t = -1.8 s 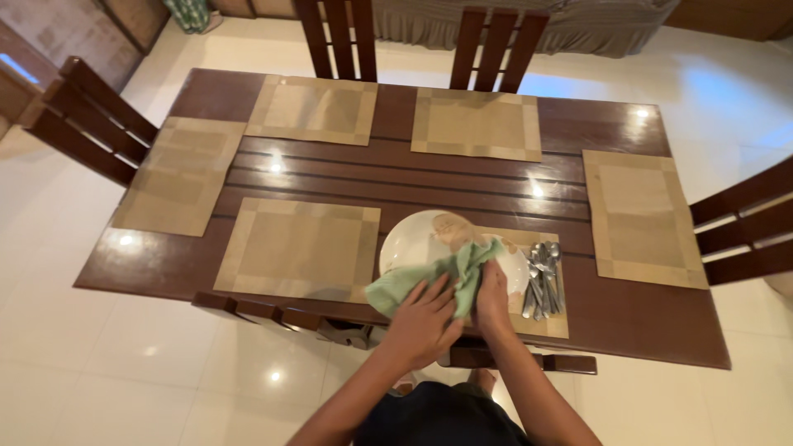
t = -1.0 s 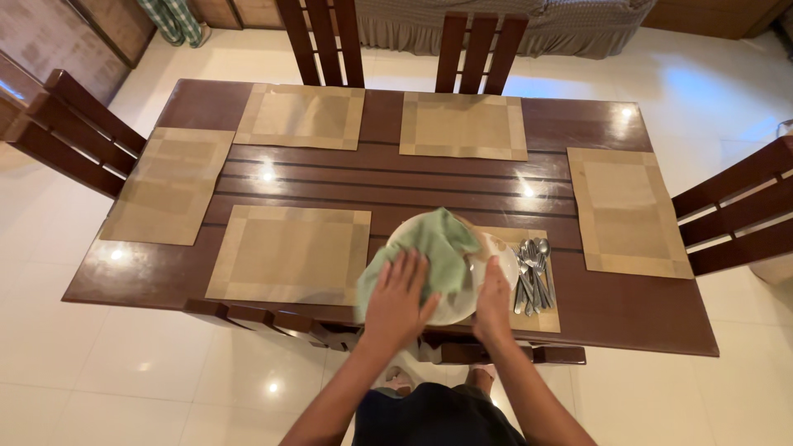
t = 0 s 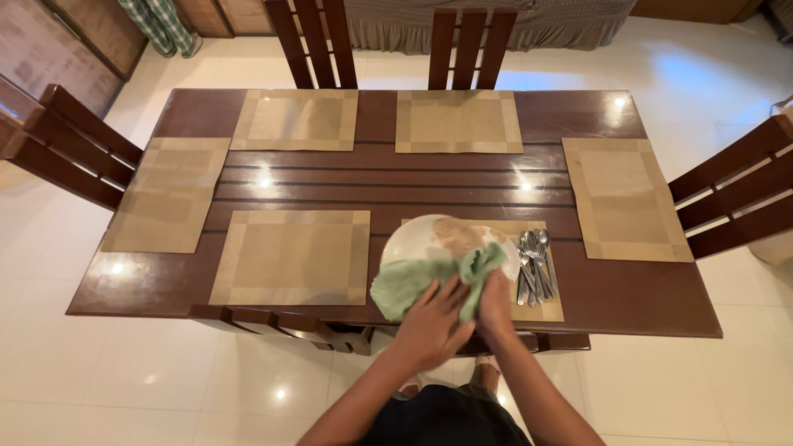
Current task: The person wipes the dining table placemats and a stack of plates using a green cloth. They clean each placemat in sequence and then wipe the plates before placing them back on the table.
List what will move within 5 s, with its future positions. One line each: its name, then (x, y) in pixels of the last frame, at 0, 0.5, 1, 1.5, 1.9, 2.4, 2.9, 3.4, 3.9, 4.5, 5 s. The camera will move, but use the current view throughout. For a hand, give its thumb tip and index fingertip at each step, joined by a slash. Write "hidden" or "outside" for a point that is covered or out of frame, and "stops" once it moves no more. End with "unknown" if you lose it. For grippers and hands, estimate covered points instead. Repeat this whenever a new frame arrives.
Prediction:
green cloth: (431, 278) (418, 249) (410, 246) (433, 280) (419, 269) (431, 289) (445, 266) (410, 275) (415, 289) (427, 299) (441, 294)
large white plate with tan floral pattern: (434, 263) (419, 273) (440, 267) (452, 259) (443, 256) (444, 260) (426, 265) (418, 277) (448, 266) (454, 264) (430, 262)
left hand: (472, 323)/(466, 288) (460, 282)/(444, 245) (436, 281)/(420, 246) (454, 311)/(452, 311) (422, 281)/(412, 246) (434, 312)/(433, 268) (463, 302)/(468, 268) (449, 272)/(429, 236) (441, 290)/(423, 253) (445, 306)/(436, 268) (459, 315)/(461, 283)
right hand: (491, 261)/(467, 262) (476, 266)/(454, 265) (498, 257)/(475, 253) (508, 255)/(477, 254) (494, 261)/(472, 254) (499, 263)/(482, 257) (485, 261)/(466, 257) (477, 269)/(458, 263) (501, 263)/(482, 255) (508, 261)/(484, 255) (487, 257)/(465, 256)

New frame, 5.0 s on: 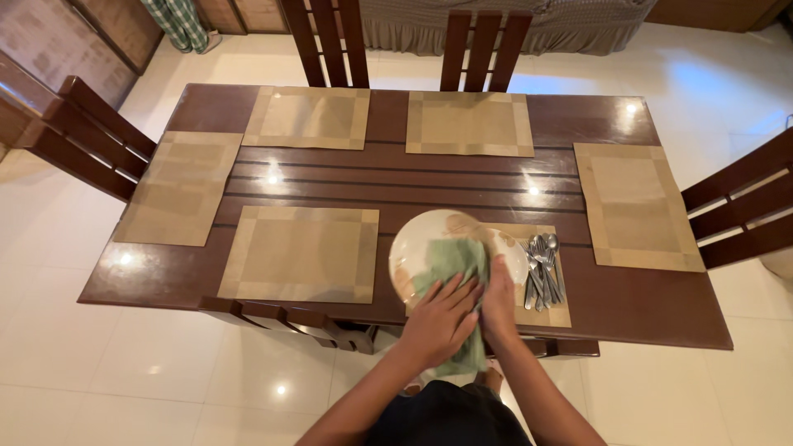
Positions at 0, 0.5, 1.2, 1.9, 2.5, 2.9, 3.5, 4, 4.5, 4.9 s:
green cloth: (454, 295) (430, 275) (419, 271) (432, 292) (396, 253) (440, 238) (426, 245) (439, 249) (437, 230) (458, 267)
large white plate with tan floral pattern: (442, 263) (420, 278) (451, 261) (460, 267) (442, 265) (442, 260) (444, 259) (443, 260) (446, 262) (463, 244)
left hand: (472, 316)/(473, 284) (463, 274)/(449, 236) (420, 263)/(397, 228) (409, 255)/(408, 233) (364, 226)/(388, 224) (429, 244)/(434, 220) (438, 239)/(423, 209) (422, 227)/(419, 200) (428, 217)/(429, 206) (464, 275)/(444, 239)
right hand: (500, 258)/(478, 257) (478, 268)/(464, 259) (506, 259)/(485, 251) (503, 260)/(495, 253) (491, 272)/(468, 253) (458, 292)/(452, 295) (467, 280)/(459, 290) (464, 290)/(457, 280) (473, 270)/(464, 298) (511, 255)/(480, 248)

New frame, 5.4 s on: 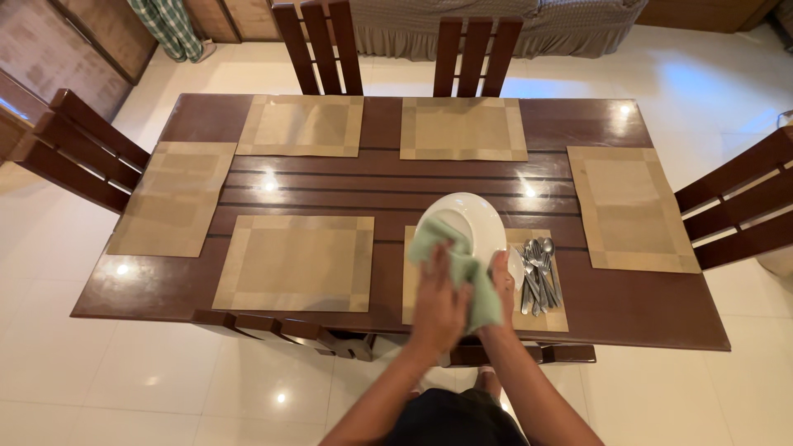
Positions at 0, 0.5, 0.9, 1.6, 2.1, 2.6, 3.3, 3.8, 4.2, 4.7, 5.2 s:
green cloth: (455, 269) (451, 280) (438, 268) (445, 280) (422, 270) (448, 285) (418, 290) (439, 266) (400, 291) (434, 263) (396, 266)
large white plate with tan floral pattern: (461, 248) (461, 250) (457, 251) (450, 250) (442, 272) (439, 248) (452, 246) (425, 257) (434, 256) (420, 261) (436, 254)
left hand: (468, 281)/(443, 242) (466, 287)/(443, 247) (441, 259)/(423, 227) (464, 289)/(448, 255) (409, 227)/(416, 216) (471, 283)/(465, 251) (406, 265)/(393, 240) (463, 281)/(464, 251) (392, 269)/(390, 248) (460, 281)/(462, 252) (381, 241)/(390, 232)
right hand: (504, 254)/(473, 248) (505, 260)/(470, 256) (496, 263)/(466, 262) (491, 259)/(458, 265) (478, 269)/(453, 271) (485, 255)/(459, 252) (503, 258)/(476, 243) (466, 261)/(444, 263) (483, 265)/(457, 256) (460, 267)/(449, 264) (485, 264)/(459, 255)

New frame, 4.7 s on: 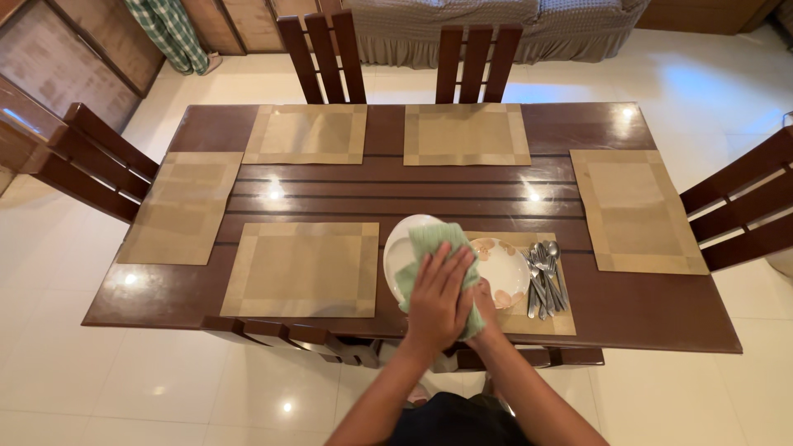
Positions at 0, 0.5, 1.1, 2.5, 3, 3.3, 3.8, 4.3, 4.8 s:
green cloth: (440, 270) (403, 273) (433, 267) (413, 258) (427, 279) (437, 272) (431, 271) (419, 267) (411, 296)
large white plate with tan floral pattern: (426, 268) (442, 260) (447, 251) (439, 264) (449, 262) (448, 257) (441, 261) (436, 268) (442, 266)
left hand: (466, 288)/(468, 259) (387, 248)/(396, 239) (457, 297)/(455, 269) (414, 254)/(401, 229) (428, 270)/(419, 246) (454, 293)/(446, 261) (449, 291)/(443, 258) (440, 277)/(429, 246) (388, 262)/(402, 251)
right hand: (467, 273)/(455, 271) (491, 270)/(465, 261) (499, 253)/(467, 246) (481, 266)/(452, 264) (491, 263)/(460, 259) (498, 259)/(466, 255) (487, 262)/(458, 263) (481, 268)/(454, 271) (489, 277)/(464, 272)

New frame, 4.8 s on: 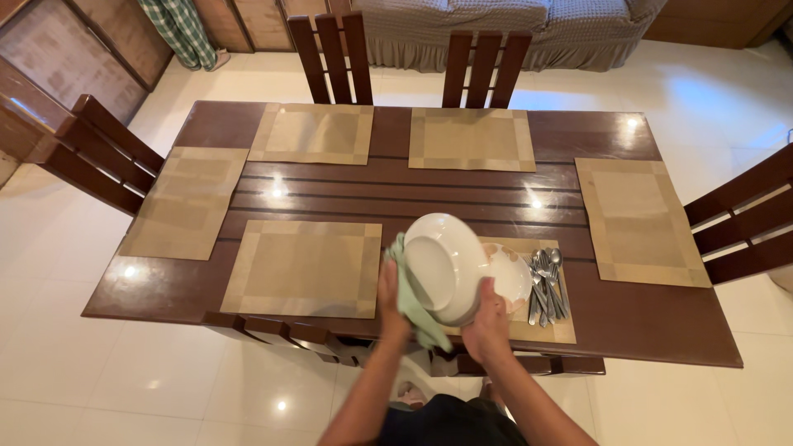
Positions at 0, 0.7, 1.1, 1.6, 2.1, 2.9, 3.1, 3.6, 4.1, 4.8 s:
green cloth: (411, 297) (435, 278) (403, 292) (394, 285) (390, 266) (398, 277) (433, 289) (416, 275) (411, 260) (408, 279)
large white plate with tan floral pattern: (444, 269) (444, 256) (437, 270) (445, 298) (427, 294) (415, 293) (434, 273) (418, 289) (443, 287) (460, 291)
left hand: (390, 263)/(404, 252) (455, 307)/(452, 278) (371, 259)/(385, 253) (374, 264)/(385, 266) (412, 254)/(395, 237) (446, 286)/(432, 256) (458, 332)/(462, 303) (455, 300)/(447, 263) (413, 300)/(405, 261) (410, 279)/(409, 256)
right hand: (490, 281)/(465, 275) (500, 264)/(466, 253) (495, 274)/(469, 263) (488, 286)/(459, 280) (469, 281)/(457, 272) (466, 279)/(447, 271) (485, 266)/(456, 264) (466, 277)/(449, 269) (491, 273)/(471, 264) (501, 272)/(487, 263)

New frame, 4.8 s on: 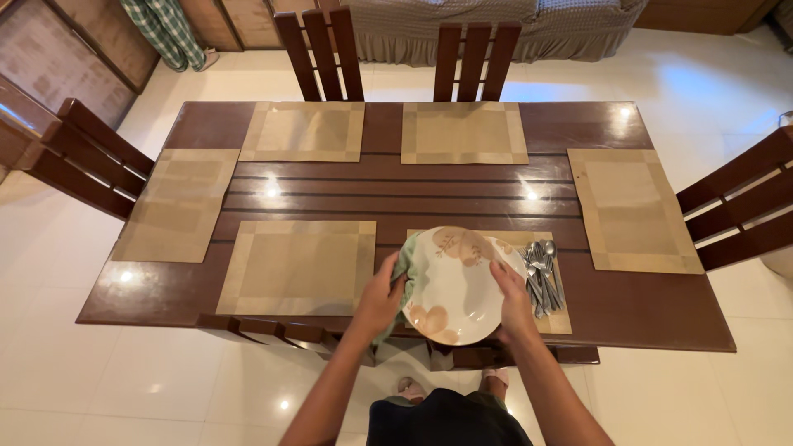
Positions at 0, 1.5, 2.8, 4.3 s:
green cloth: (403, 275) (390, 260) (398, 287) (402, 294)
large white plate with tan floral pattern: (455, 285) (430, 292) (421, 331) (447, 283)
left hand: (404, 274)/(403, 251) (385, 267)/(380, 251) (420, 285)/(412, 269) (405, 287)/(398, 277)
right hand: (495, 265)/(481, 257) (466, 262)/(455, 258) (436, 284)/(434, 284) (492, 268)/(484, 263)

